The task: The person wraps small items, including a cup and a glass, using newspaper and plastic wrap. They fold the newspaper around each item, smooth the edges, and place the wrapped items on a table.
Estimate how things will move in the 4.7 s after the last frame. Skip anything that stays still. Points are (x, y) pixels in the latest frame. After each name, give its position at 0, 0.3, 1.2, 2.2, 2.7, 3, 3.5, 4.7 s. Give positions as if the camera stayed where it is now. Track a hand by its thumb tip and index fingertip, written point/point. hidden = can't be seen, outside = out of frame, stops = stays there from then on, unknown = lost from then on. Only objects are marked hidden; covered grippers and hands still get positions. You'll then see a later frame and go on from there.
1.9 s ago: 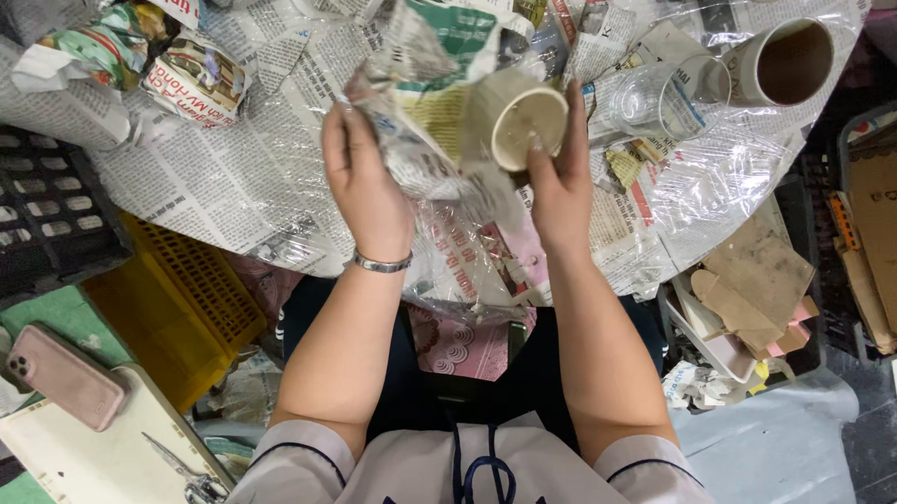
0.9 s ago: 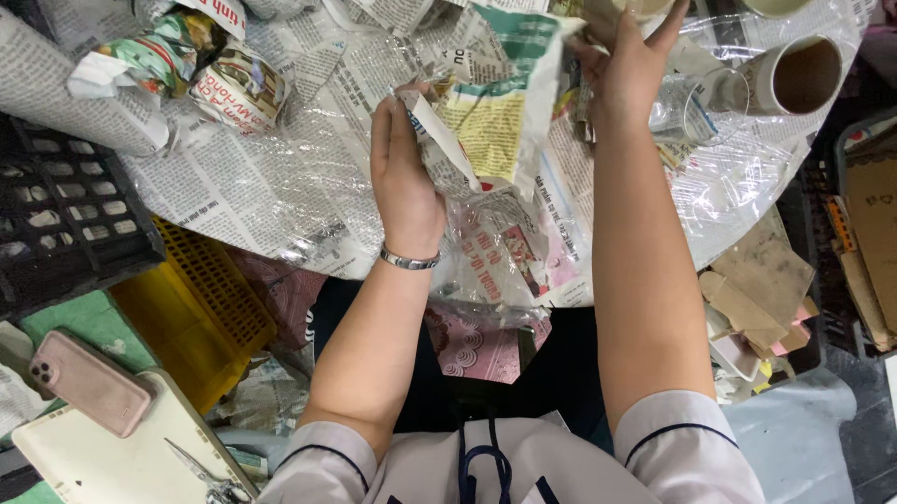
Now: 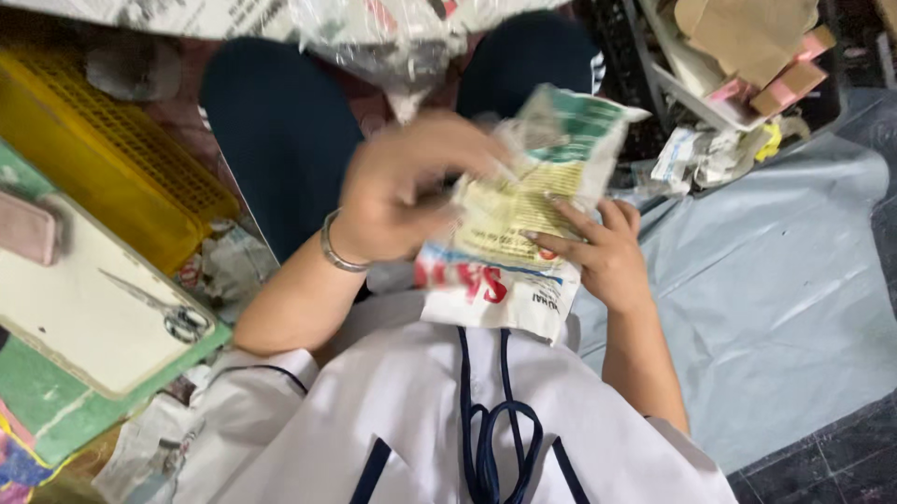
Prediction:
newspaper sheet with green and yellow print: (526, 210) (539, 205) (557, 237) (565, 249) (581, 246) (560, 244) (548, 267) (536, 226)
left hand: (472, 203)/(495, 169) (512, 247)/(554, 190) (490, 246)/(484, 240) (540, 284)/(514, 238) (583, 301)/(600, 226) (544, 242)/(532, 186) (474, 242)/(469, 235) (495, 242)/(496, 221)
right hand: (559, 245)/(545, 225) (582, 267)/(560, 255) (612, 261)/(610, 260) (611, 247)/(618, 252) (611, 276)/(633, 268) (594, 236)/(615, 199) (559, 294)/(574, 274) (573, 239)/(574, 227)

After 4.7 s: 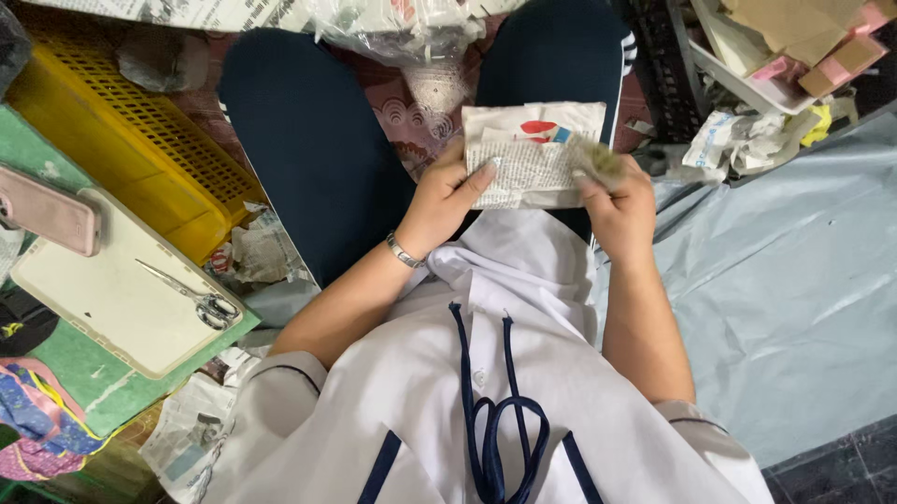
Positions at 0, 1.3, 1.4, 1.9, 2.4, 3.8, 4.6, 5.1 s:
newspaper sheet with green and yellow print: (535, 154) outside outside outside outside outside stops
left hand: (496, 177)/(499, 157) outside outside outside outside outside outside outside
right hand: (581, 178)/(582, 166) outside outside outside outside outside outside unknown

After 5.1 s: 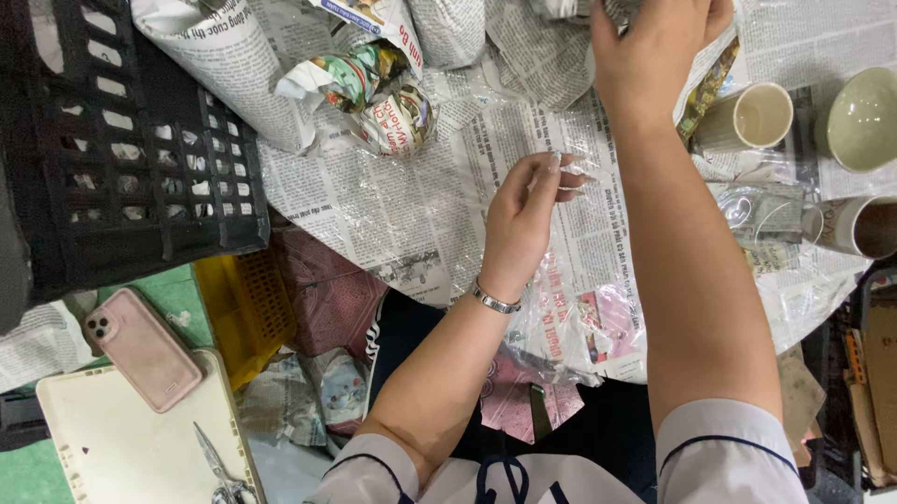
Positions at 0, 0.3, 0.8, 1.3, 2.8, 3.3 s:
newspaper bundle with blue lettering: (638, 63) (648, 89) (673, 241) (711, 284) (703, 218) (702, 228)
left hand: (549, 165)/(567, 160) (569, 178)/(572, 165) (649, 250)/(641, 231) (614, 231)/(618, 236) (617, 266)/(620, 223) (664, 298)/(663, 265)

